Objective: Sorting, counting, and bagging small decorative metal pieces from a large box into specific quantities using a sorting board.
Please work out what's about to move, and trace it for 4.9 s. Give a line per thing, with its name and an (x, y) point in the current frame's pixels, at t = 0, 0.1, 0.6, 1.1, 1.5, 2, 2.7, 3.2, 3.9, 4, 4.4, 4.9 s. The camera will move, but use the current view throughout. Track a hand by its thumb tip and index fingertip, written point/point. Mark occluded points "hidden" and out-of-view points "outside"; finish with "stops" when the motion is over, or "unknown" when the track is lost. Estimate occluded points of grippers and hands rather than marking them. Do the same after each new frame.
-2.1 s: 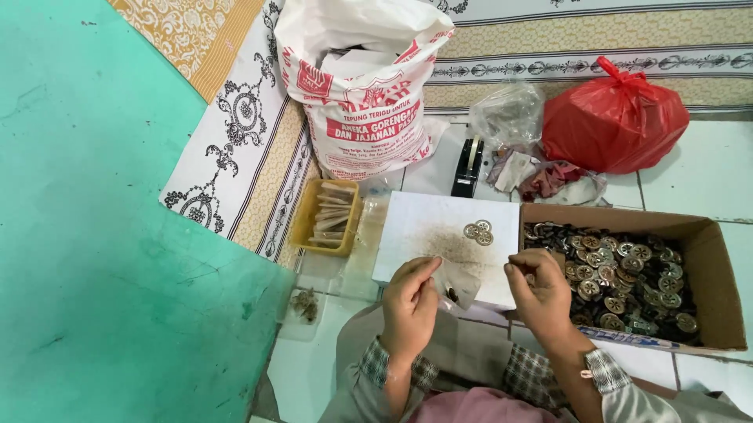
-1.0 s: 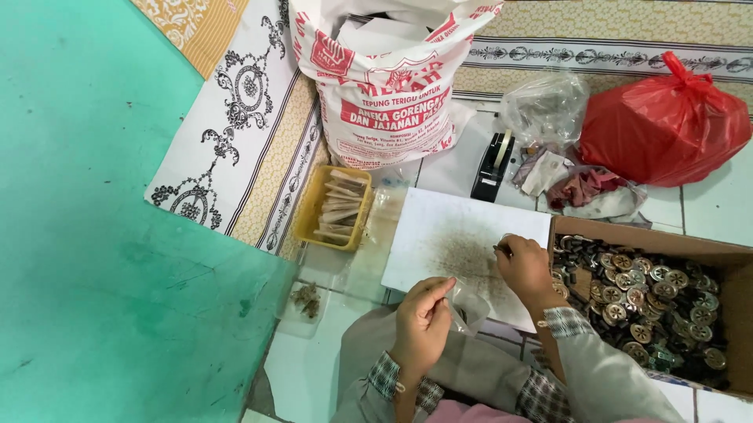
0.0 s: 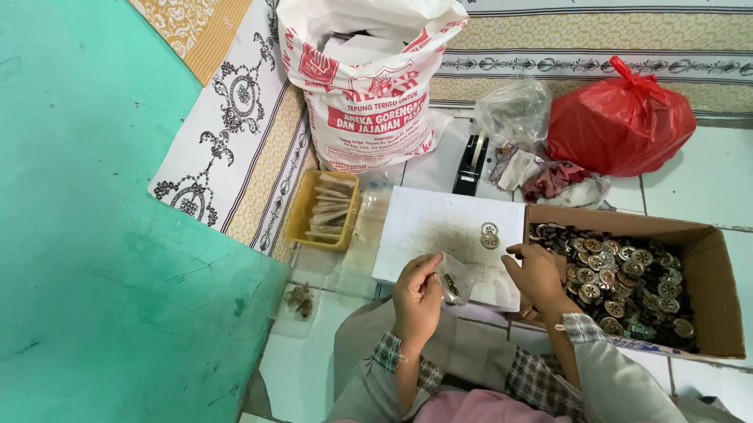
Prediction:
small clear plastic bag: (454, 280) (451, 278) (455, 287) (476, 288) (486, 298) (480, 288) (469, 295) (467, 304) (511, 315) (510, 308) (515, 319) (512, 325)
round metal ornament: (489, 241) (489, 241) (488, 243) (520, 270) hidden hidden hidden hidden hidden hidden hidden hidden
round metal ornament: (489, 228) (489, 228) (489, 228) (489, 228) (489, 228) (489, 228) (478, 217) (487, 233) hidden hidden hidden hidden
left hand: (433, 276)/(440, 253) (433, 279)/(437, 256) (437, 285)/(442, 265) (454, 285)/(465, 265) (466, 294)/(476, 272) (456, 286)/(466, 265) (445, 302)/(457, 284) (443, 308)/(454, 288) (495, 311)/(509, 290) (495, 312)/(507, 292) (498, 321)/(505, 286) (494, 319)/(496, 313)
right hand: (505, 256)/(509, 250) (499, 248)/(509, 240) (494, 248)/(498, 245) (530, 282)/(539, 273) (503, 296)/(516, 277) (500, 268)/(501, 259) (484, 221)/(479, 210) (489, 238)/(494, 226) (508, 334)/(510, 308) (509, 334)/(513, 314) (513, 365)/(511, 349) (521, 372)/(520, 357)

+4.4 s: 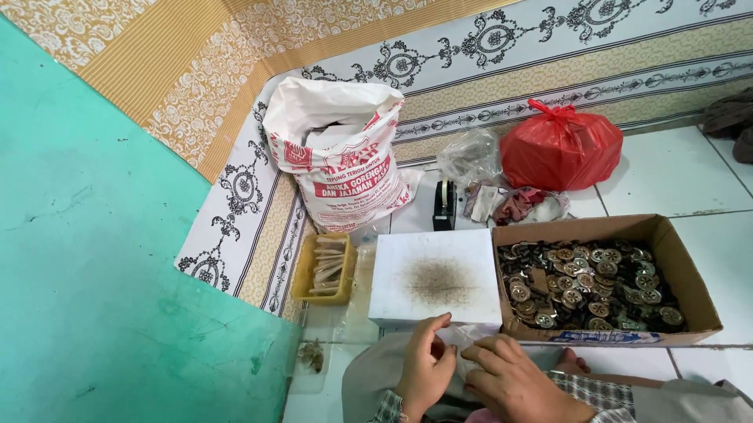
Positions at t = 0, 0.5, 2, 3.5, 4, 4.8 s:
small clear plastic bag: (465, 347) (467, 353) (478, 375) (447, 287) (450, 277) (436, 272)
left hand: (452, 350)/(450, 316) (450, 350)/(448, 344) (453, 381)/(445, 377) (430, 325)/(431, 324) (423, 310)/(424, 313) (432, 307)/(432, 312)
right hand: (471, 392)/(467, 376) (482, 398)/(479, 383) (506, 390)/(503, 380) (477, 296)/(475, 292) (467, 248)/(472, 250) (484, 244)/(487, 241)

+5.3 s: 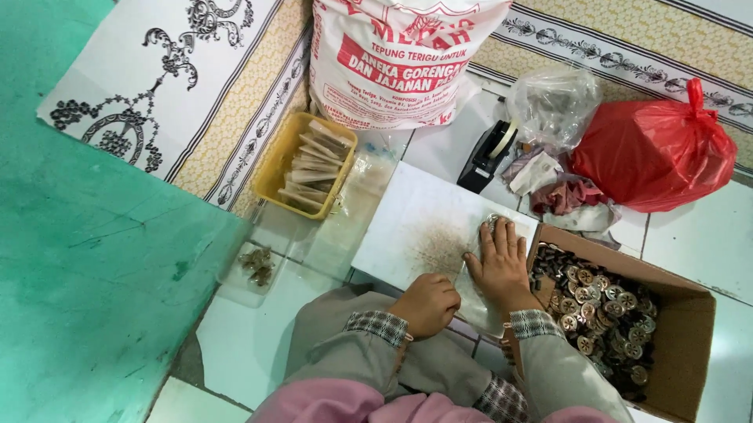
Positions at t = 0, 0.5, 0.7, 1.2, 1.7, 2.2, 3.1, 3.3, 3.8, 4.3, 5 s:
small clear plastic bag: (480, 273) (483, 279) (489, 257) (493, 272) (489, 278) (492, 278) (486, 286) (486, 288) (488, 289) (484, 294) (484, 295)
left hand: (457, 302)/(452, 306) (456, 301)/(451, 306) (455, 301)/(451, 305) (454, 310)/(453, 310) (461, 305)/(461, 285) (468, 315)/(465, 304) (455, 312)/(455, 306) (456, 309)/(457, 303) (460, 317)/(459, 310) (458, 313)/(458, 308) (457, 319)/(459, 310)
right hand: (465, 253)/(485, 225) (465, 260)/(484, 231) (472, 281)/(485, 256) (480, 333)/(485, 313) (485, 311)/(491, 313) (490, 315)/(509, 314) (483, 332)/(482, 328) (487, 324)/(489, 319) (489, 323)/(498, 313) (486, 331)/(487, 326) (486, 323)/(488, 318)

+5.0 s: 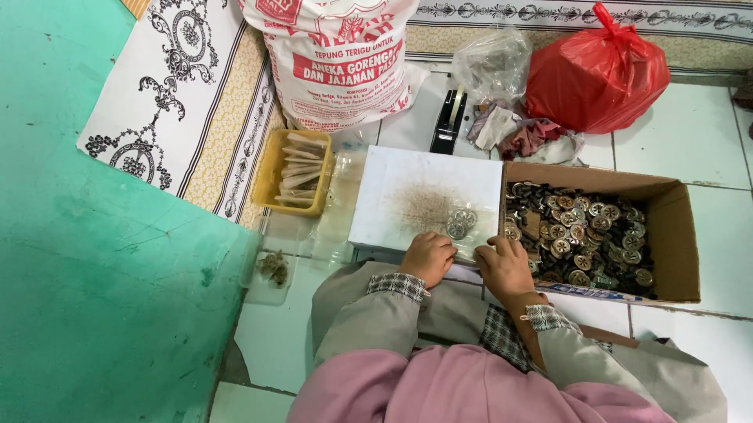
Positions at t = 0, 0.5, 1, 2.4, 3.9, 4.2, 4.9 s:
small clear plastic bag: (469, 231) (466, 238) (466, 235) (465, 224) (469, 223) (469, 224) (464, 215)
strip of clear tape: hidden hidden hidden hidden hidden (451, 140) (479, 161)
left hand: (453, 259)/(452, 251) (449, 249)/(449, 245) (462, 264)/(459, 247) (458, 266)/(457, 241) (462, 246)/(465, 242) (463, 246)/(464, 244) (456, 239)/(458, 234)
right hand: (478, 254)/(479, 250) (478, 260)/(477, 253) (482, 252)/(484, 239) (473, 173)/(474, 168) (448, 147)/(454, 142) (450, 154)/(457, 148) (478, 163)/(489, 161)

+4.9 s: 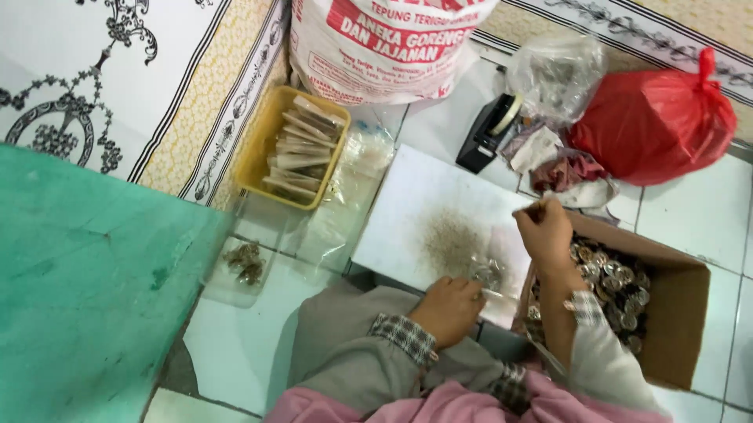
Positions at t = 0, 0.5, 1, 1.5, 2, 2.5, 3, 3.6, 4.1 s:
small clear plastic bag: (492, 282) (488, 284) (487, 278) (489, 279) (488, 282) (482, 289) (481, 286) (481, 286) (484, 302)
strip of clear tape: (520, 211) (492, 291) (491, 283) (492, 285) (488, 289) hidden hidden hidden hidden
left hand: (475, 308)/(477, 300) (473, 324)/(484, 300) (473, 317)/(483, 301) (468, 302)/(491, 290) (469, 300)/(490, 290) (463, 313)/(484, 291) (463, 322)/(480, 289) (466, 318)/(467, 309) (472, 319)/(476, 312)
right hand: (518, 214)/(532, 215) (493, 301)/(503, 297) (488, 290)/(504, 289) (492, 290)/(503, 289) (488, 300)/(505, 299) (483, 319)/(490, 295) (464, 334)/(485, 307) (494, 327)/(500, 311) (504, 329)/(502, 331)

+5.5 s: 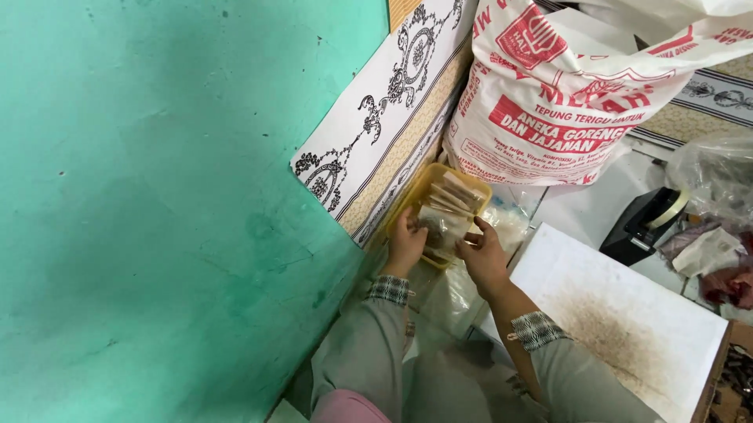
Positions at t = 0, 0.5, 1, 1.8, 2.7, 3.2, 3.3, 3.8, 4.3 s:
small clear plastic bag: (442, 228) (427, 216) (429, 234) stops
left hand: (425, 227)/(408, 207) (451, 249)/(433, 233) (511, 393)/(519, 371) outside outside outside outside outside outside
right hand: (460, 242)/(480, 221) (451, 276)/(449, 263) (498, 421)/(498, 410) outside outside outside outside outside outside

